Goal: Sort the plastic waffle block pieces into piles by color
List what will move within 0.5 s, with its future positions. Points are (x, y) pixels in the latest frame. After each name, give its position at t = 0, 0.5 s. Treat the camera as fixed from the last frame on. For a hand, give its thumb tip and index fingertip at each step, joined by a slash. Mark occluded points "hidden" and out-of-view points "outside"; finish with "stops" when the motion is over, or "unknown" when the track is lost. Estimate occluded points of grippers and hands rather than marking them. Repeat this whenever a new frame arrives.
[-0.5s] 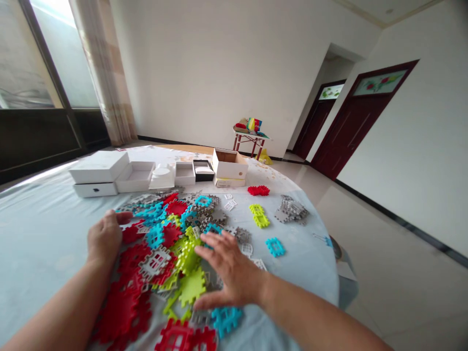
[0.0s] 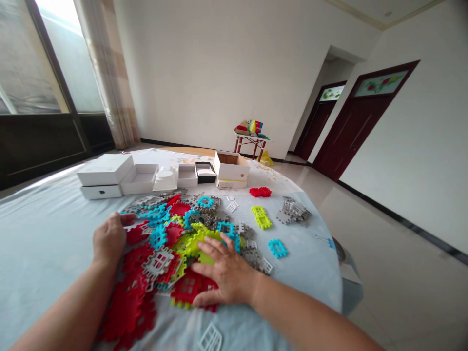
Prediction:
right hand: (197, 315)/(192, 268) (214, 216)/(211, 214)

